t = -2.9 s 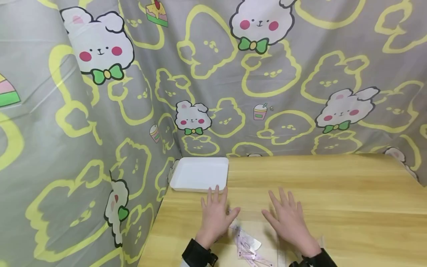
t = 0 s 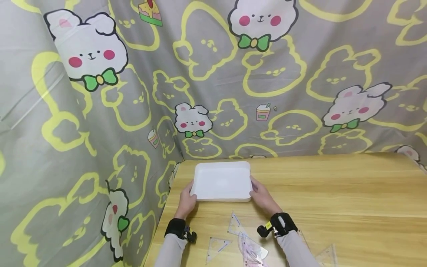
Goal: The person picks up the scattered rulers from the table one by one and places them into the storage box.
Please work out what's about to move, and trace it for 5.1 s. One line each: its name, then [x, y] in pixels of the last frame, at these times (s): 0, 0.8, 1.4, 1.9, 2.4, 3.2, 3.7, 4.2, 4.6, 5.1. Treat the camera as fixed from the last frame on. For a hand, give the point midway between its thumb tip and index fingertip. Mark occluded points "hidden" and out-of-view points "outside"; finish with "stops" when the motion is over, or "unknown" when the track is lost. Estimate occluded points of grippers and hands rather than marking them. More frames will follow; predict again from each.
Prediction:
white plastic storage tray: [222, 182] [241, 182] [257, 180] [269, 180] [270, 179] stops
clear straight ruler with dark dots: [305, 246] [305, 246] [305, 246] [305, 246] [305, 246] [305, 246] [310, 254] [307, 248] [300, 229] [284, 202]
left hand: [198, 188] [216, 188] [231, 185] [241, 185] [242, 184] [279, 199] [317, 253] [310, 249] [299, 228] [283, 203]
right hand: [256, 184] [278, 186] [295, 185] [307, 185] [308, 183] [310, 194] [307, 200] [305, 200] [305, 200] [300, 206]

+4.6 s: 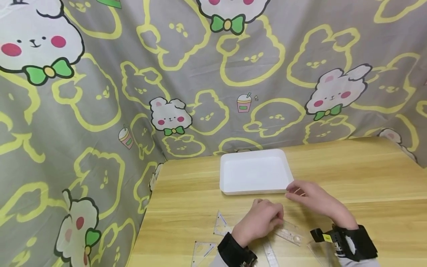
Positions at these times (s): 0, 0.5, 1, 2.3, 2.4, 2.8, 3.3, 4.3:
clear straight ruler with dark dots: [288, 225] [270, 197] [268, 187] [268, 186] [267, 186] [267, 186] [261, 188] [261, 188]
clear pink-patterned straight ruler: [284, 234] [284, 234] [284, 234] [284, 234] [284, 234] [284, 234] [284, 234] [279, 222]
left hand: [287, 223] [268, 199] [260, 188] [258, 184] [257, 186] [256, 185] [279, 209] [284, 223]
right hand: [291, 194] [286, 201] [288, 189] [289, 184] [288, 184] [287, 183] [282, 194] [285, 218]

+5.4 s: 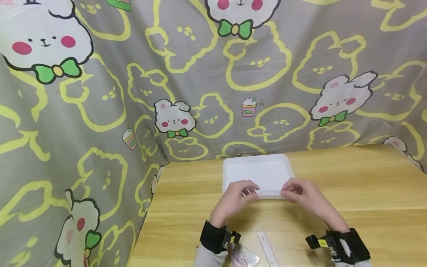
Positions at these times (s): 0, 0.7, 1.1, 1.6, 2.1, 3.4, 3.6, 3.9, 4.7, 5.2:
clear pink-patterned straight ruler: [267, 193] [253, 182] [252, 189] [254, 193] stops
clear straight ruler with fine markings: [269, 251] [269, 251] [269, 251] [269, 251] [269, 251] [269, 251] [269, 251] [269, 251] [279, 258] [279, 253]
left hand: [264, 194] [245, 182] [244, 188] [248, 190] [248, 189] [247, 189] [256, 200] [280, 234] [290, 265] [279, 251]
right hand: [286, 193] [271, 180] [270, 188] [268, 190] [269, 188] [271, 178] [271, 179] [271, 189] [275, 190] [279, 196]

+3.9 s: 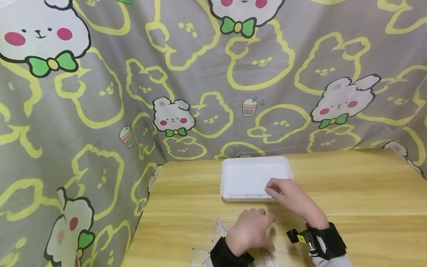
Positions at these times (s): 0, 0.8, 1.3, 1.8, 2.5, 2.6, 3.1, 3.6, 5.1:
clear straight ruler with fine markings: [268, 258] [278, 261] [278, 256] [265, 221] [258, 197] [258, 194] [258, 185] [258, 190] [256, 193]
left hand: [279, 237] outside [278, 255] [263, 225] [252, 198] [249, 194] [246, 184] [247, 188] [247, 188]
right hand: [270, 191] [275, 192] [279, 198] [274, 213] [275, 197] [276, 195] [278, 184] [279, 190] [275, 191]

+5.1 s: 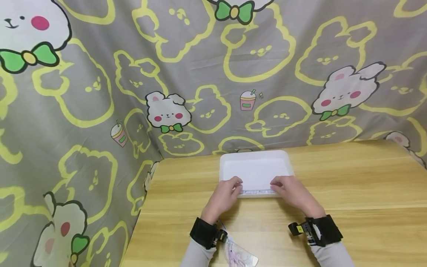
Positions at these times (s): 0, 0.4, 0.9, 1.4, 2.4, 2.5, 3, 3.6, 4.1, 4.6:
clear triangle ruler with blue markings: [222, 228] [222, 228] [222, 228] [222, 228] [229, 219] [229, 219] [234, 219] stops
left hand: [246, 185] [242, 187] [228, 193] [220, 220] [236, 223] [237, 224] [239, 223] stops
right hand: [276, 187] [262, 189] [236, 213] [234, 229] [238, 228] [237, 227] [239, 226] [245, 225] stops

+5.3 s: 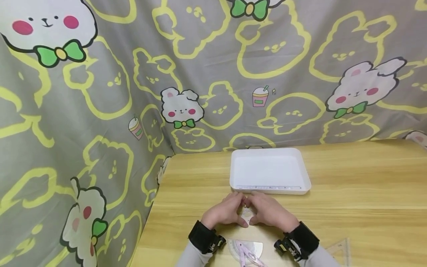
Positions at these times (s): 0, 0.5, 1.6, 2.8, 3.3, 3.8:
clear triangle ruler with blue markings: [247, 213] [246, 213] [248, 209] [272, 179] [286, 169] [291, 171]
left hand: [251, 216] [251, 215] [252, 216] [273, 176] [280, 163] [286, 163]
right hand: [253, 218] [251, 217] [254, 213] [279, 176] [292, 168] [299, 171]

